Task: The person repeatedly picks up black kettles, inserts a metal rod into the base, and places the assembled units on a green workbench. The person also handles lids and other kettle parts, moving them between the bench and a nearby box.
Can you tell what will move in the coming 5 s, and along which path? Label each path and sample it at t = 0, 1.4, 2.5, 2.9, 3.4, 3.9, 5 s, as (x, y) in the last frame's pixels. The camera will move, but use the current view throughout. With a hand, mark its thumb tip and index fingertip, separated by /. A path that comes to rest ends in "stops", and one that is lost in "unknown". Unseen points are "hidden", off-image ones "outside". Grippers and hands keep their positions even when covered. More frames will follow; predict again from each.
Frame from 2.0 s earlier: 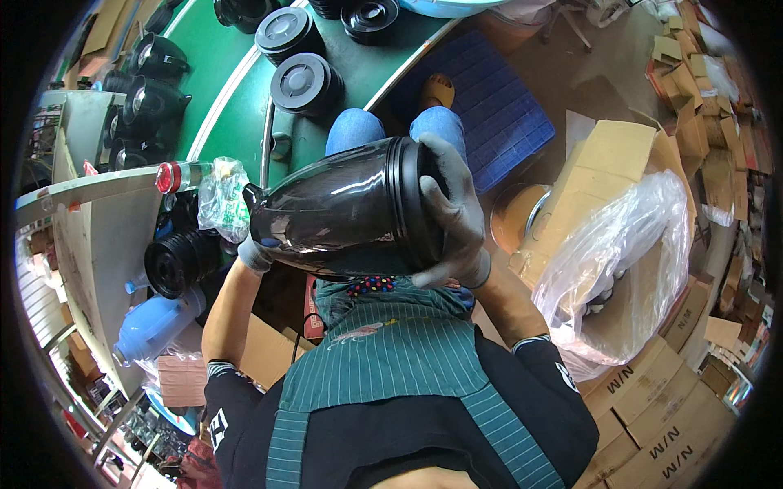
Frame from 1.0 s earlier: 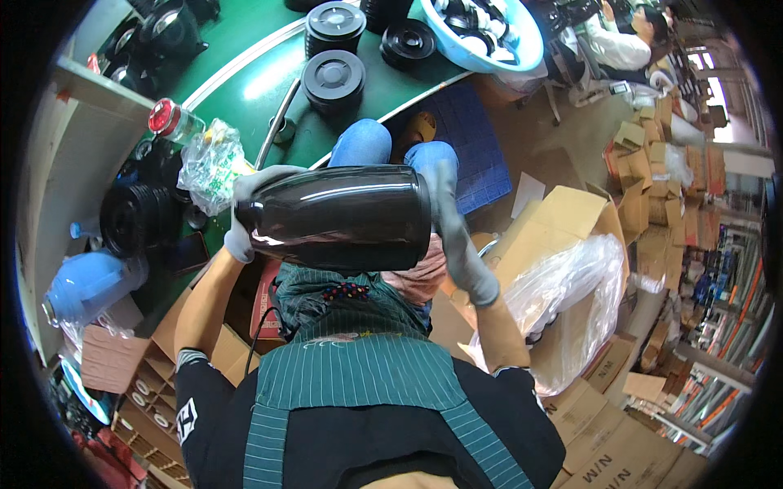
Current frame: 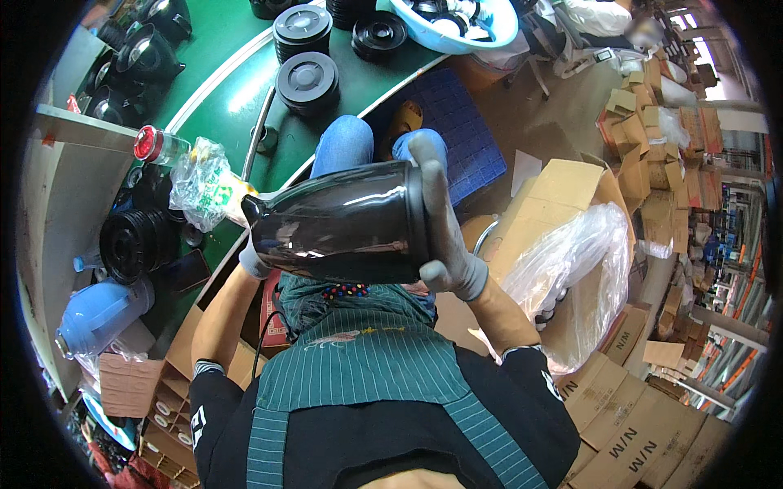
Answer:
black kettle body: (336, 222) (371, 252) (371, 252) (371, 252) (371, 252) (371, 252) (374, 276)
round black kettle base: (418, 218) (386, 222) (380, 242) (381, 241) (373, 243) (377, 222) (380, 278)
metal T-handle wrench: (261, 134) (380, 194) (371, 229) (382, 217) (395, 225) (388, 208) (256, 123)
left hand: (257, 194)/(304, 190) (361, 211)/(380, 174) (343, 198)/(334, 166) (389, 146)/(397, 181) (441, 183)/(416, 195) (456, 190)/(437, 204) (265, 131)/(271, 143)
right hand: (425, 274)/(430, 151) (485, 172)/(421, 148) (425, 191)/(400, 187) (428, 282)/(434, 281) (387, 331)/(409, 314) (331, 294)/(334, 277) (381, 329)/(402, 261)

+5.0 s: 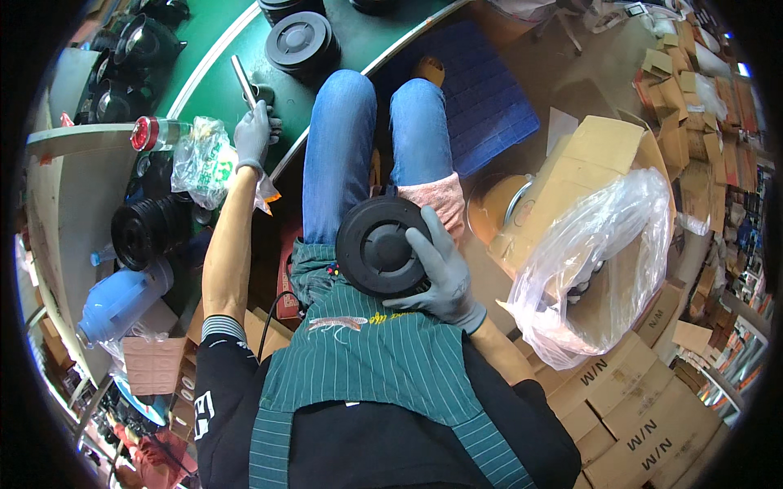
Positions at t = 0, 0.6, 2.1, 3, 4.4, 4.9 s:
black kettle body: (382, 244) (365, 211) outside outside stops
black kettle body: hidden hidden outside hidden (283, 193) (280, 181)
round black kettle base: (385, 248) (362, 194) hidden hidden hidden hidden
round black kettle base: hidden hidden outside outside outside (382, 4)
left hand: (262, 100)/(273, 111) (266, 101)/(264, 120) outside unknown
right hand: (390, 304)/(408, 228) (370, 249)/(409, 138) (448, 95)/(407, 95) (348, 53)/(349, 22) (376, 19)/(372, 16) (415, 9)/(403, 23)

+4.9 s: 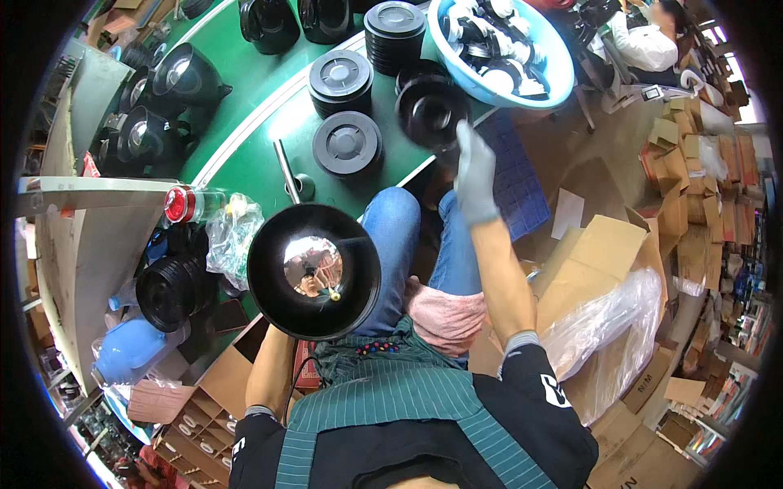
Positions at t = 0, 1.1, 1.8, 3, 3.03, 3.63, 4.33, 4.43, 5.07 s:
black kettle body: (313, 270) (336, 274) (375, 295) (376, 314) (377, 313) (410, 289) (403, 306) (404, 304) (385, 303)
round black kettle base: (433, 112) (443, 291) (467, 287) (473, 326) (473, 325) (488, 278) (491, 307) (498, 310) (463, 289)
left hand: (321, 271)/(324, 241) (272, 273)/(275, 246) (311, 298)/(307, 251) (266, 258)/(310, 245) (262, 254)/(309, 242) (348, 274)/(342, 230) (304, 262)/(328, 229) (294, 246)/(322, 227) (323, 294)/(338, 256)
right hand: (465, 128)/(450, 137) (463, 335)/(447, 246) (491, 329)/(457, 236) (475, 362)/(468, 274) (475, 362)/(468, 275) (543, 270)/(490, 221) (507, 325)/(492, 259) (512, 338)/(494, 266) (477, 268)/(443, 249)

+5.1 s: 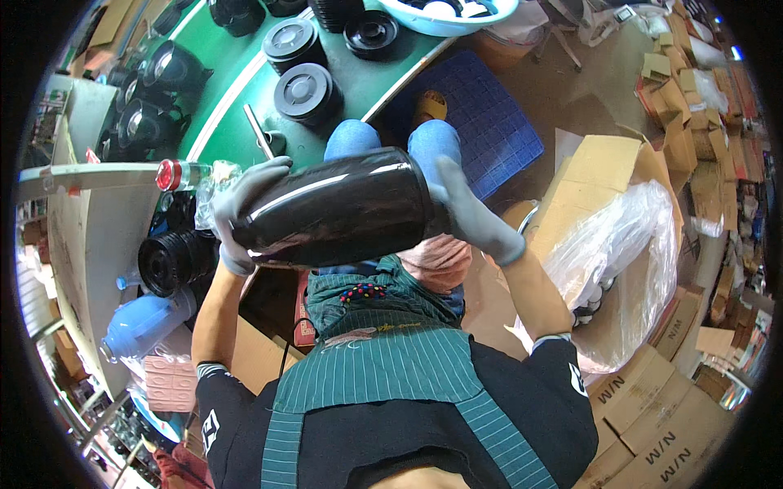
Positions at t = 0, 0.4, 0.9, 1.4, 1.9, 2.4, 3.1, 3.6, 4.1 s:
black kettle body: (333, 208) (345, 222) (354, 237) (364, 240) (362, 222) (386, 236) (380, 245) stops
round black kettle base: (425, 196) (429, 200) (440, 214) (444, 221) (448, 200) (384, 215) (382, 218) (377, 231) (381, 238)
metal T-handle wrench: (263, 138) (263, 138) (263, 138) (263, 138) (263, 138) (263, 138) (378, 183) (373, 210) (386, 223)
left hand: (273, 206)/(287, 173) (300, 221)/(294, 187) (309, 233)/(302, 197) (316, 235)/(320, 203) (313, 217)/(315, 190) (319, 215)/(309, 188) (358, 203)/(370, 173) (337, 188)/(338, 171) (490, 196)/(476, 228)
right hand: (426, 163)/(399, 162) (429, 167)/(400, 168) (428, 167)/(397, 178) (421, 187)/(407, 185) (452, 178)/(422, 147) (381, 238)/(367, 189) (469, 149)/(418, 138) (419, 163)/(392, 166) (343, 322)/(358, 308)

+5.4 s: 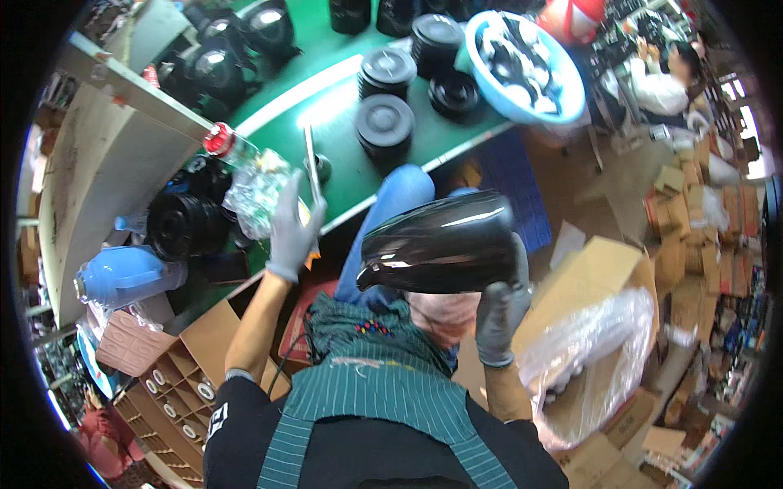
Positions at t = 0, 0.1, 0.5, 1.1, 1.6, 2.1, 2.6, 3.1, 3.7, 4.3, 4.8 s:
black kettle body: (438, 247) (436, 213) (309, 53) (359, 12) stops
black kettle body: (269, 31) (269, 31) (269, 31) (269, 31) (279, 47) (358, 209) (407, 195) (337, 215) (354, 211) (380, 240) (383, 231)
round black kettle base: (510, 238) (515, 199) (380, 41) hidden hidden hidden hidden hidden hidden hidden hidden
round black kettle base: (454, 93) (454, 93) (454, 93) (454, 93) (454, 93) (454, 93) (454, 93) (454, 93) (454, 137) (470, 239) (464, 226)
left hand: (326, 205)/(298, 176) (348, 255)/(323, 206) (298, 100)/(267, 76) (359, 14)/outside (270, 69)/(265, 53) (302, 223)/(316, 170) (340, 219)/(337, 177) (330, 215)/(343, 199) (348, 216)/(361, 196) (361, 249)/(384, 217) (348, 223)/(353, 198)
right hand: (493, 286)/(505, 238) (516, 240)/(491, 211) (440, 123)/(405, 107) (480, 199)/(448, 182) (441, 193)/(420, 175) (398, 254)/(406, 216) (447, 235)/(465, 196) (476, 101)/(475, 115) (465, 161)/(482, 143) (447, 308)/(478, 262) (450, 273)/(468, 239)

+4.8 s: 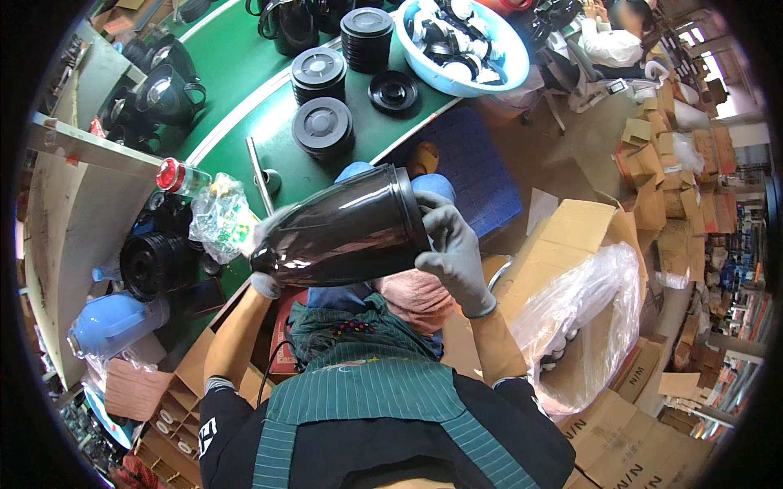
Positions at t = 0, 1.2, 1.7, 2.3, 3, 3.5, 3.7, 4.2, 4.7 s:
black kettle body: (339, 232) (347, 245) (355, 257) (392, 263) (384, 289) stops
round black kettle base: (411, 214) (433, 244) (440, 249) (392, 248) (390, 248) (397, 266) (405, 279) (383, 285) (376, 278)
metal T-handle wrench: (262, 178) (262, 178) (262, 178) (262, 178) (389, 216) (386, 230) (395, 223) (387, 260) (398, 269)
left hand: (304, 230)/(305, 205) (307, 227)/(315, 202) (313, 243)/(317, 224) (289, 199)/(263, 166) (371, 229)/(398, 198) (413, 275)/(402, 216) (439, 294)/(439, 229) (402, 196)/(408, 224) (463, 234)/(452, 244)
right hand: (407, 263)/(421, 226) (438, 280)/(452, 184) (450, 284)/(449, 193) (388, 274)/(388, 226) (466, 191)/(418, 187) (386, 190)/(361, 191) (388, 201)/(364, 204) (424, 341)/(435, 333) (364, 356)/(382, 350)

